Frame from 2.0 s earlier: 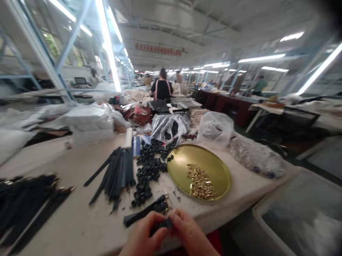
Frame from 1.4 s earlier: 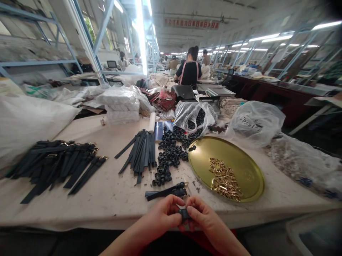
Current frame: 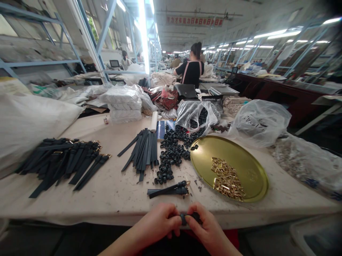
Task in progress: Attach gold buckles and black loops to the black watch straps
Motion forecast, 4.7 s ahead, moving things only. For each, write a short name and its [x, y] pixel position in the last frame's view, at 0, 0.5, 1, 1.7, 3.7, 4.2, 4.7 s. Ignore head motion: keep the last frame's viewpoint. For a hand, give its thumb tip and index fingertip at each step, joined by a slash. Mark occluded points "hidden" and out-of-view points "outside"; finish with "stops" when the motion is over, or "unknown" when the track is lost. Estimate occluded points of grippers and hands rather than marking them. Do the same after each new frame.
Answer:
black watch strap: [184, 219] [184, 224] [183, 225] [180, 203] hidden hidden hidden
black watch strap: [128, 146] [128, 146] [128, 146] [128, 146] [128, 143] [158, 185] [159, 197]
left hand: [180, 221]/[182, 223] [178, 227]/[180, 234] [177, 224]/[178, 237] [180, 206]/[178, 210] [129, 151]/[133, 147] [161, 196]/[165, 192] [164, 197]/[168, 190]
right hand: [187, 217]/[189, 220] [188, 222]/[188, 227] [189, 224]/[183, 219] [187, 200]/[183, 197] unknown

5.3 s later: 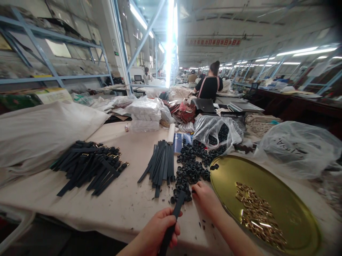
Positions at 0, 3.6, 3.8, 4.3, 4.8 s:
black watch strap: [173, 221] [200, 209] [201, 221] [198, 227] [197, 225]
gold buckle: hidden [210, 211] [214, 208] [209, 215] [197, 227]
left hand: [177, 219]/[181, 215] [200, 209]/[199, 219] [200, 223]/[199, 231] [195, 229]/[195, 239] [196, 228]/[194, 240]

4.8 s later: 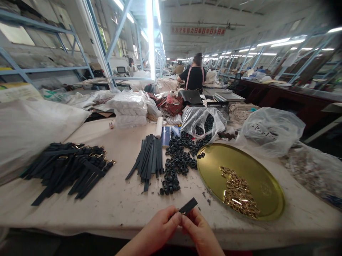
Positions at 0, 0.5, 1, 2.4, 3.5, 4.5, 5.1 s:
black watch strap: [181, 213] [179, 214] [178, 218] [171, 193] [178, 214] [187, 220] [172, 228]
gold buckle: [183, 214] [181, 218] [177, 218] [180, 192] [187, 213] [183, 219] [188, 232]
left hand: [181, 215]/[180, 226] [182, 215]/[181, 226] [180, 220]/[177, 232] [178, 197]/[175, 197] [181, 214]/[179, 224] [180, 218]/[181, 212] [183, 227]/[181, 228]
right hand: [181, 216]/[179, 211] [184, 212]/[181, 214] [181, 220]/[181, 216] [182, 192]/[183, 199] [189, 210]/[187, 215] [197, 209]/[185, 215] [190, 223]/[187, 232]

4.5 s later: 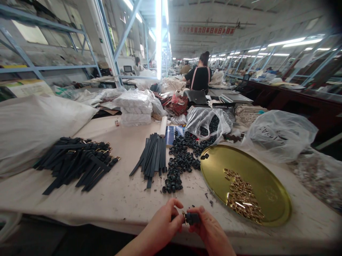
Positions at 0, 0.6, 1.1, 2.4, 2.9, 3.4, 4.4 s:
black watch strap: [189, 218] [175, 225] [181, 222] [188, 228] [179, 199] stops
gold buckle: [185, 218] [190, 230] [200, 219] hidden hidden [200, 205] [200, 205]
black watch strap: hidden hidden hidden hidden [154, 152] [170, 162] [171, 211]
left hand: [182, 217]/[182, 211] [185, 226]/[182, 227] [184, 232]/[186, 225] [186, 236]/[187, 247] [158, 167]/[158, 162] [155, 176]/[160, 173] [174, 211]/[182, 202]
right hand: [199, 209]/[187, 214] [192, 222]/[188, 231] [190, 216]/[193, 213] [194, 229]/[188, 228] [195, 198]/[194, 198] [205, 189]/[205, 184] [191, 183]/[194, 189]

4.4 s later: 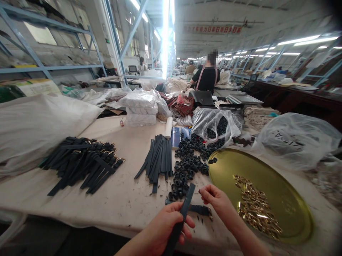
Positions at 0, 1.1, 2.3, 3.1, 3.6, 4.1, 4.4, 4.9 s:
black watch strap: [180, 221] [190, 220] outside outside outside [177, 244] [176, 251] [177, 253]
small black loop: [200, 192] [211, 211] [207, 215] [208, 220] [208, 221] hidden hidden hidden
left hand: [184, 221]/[191, 211] [192, 225]/[197, 218] [195, 239]/[205, 235] [188, 230]/[203, 237] [186, 229]/[200, 237] [182, 217]/[184, 208] [181, 222]/[181, 210] [180, 222]/[181, 211]
right hand: [200, 190]/[203, 196] [213, 210]/[211, 204] [207, 215]/[206, 213] [207, 215]/[206, 214] [207, 216]/[206, 214] outside [178, 255]/outside [179, 255]/outside

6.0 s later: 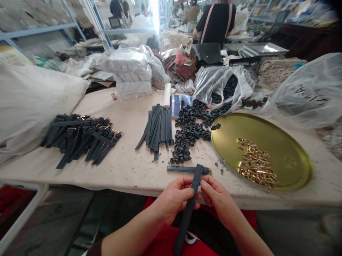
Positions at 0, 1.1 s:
black watch strap: [189, 209] [181, 205]
left hand: [200, 191]/[199, 183] [188, 183]/[189, 177]
right hand: [199, 179]/[199, 186] [211, 183]/[206, 174]

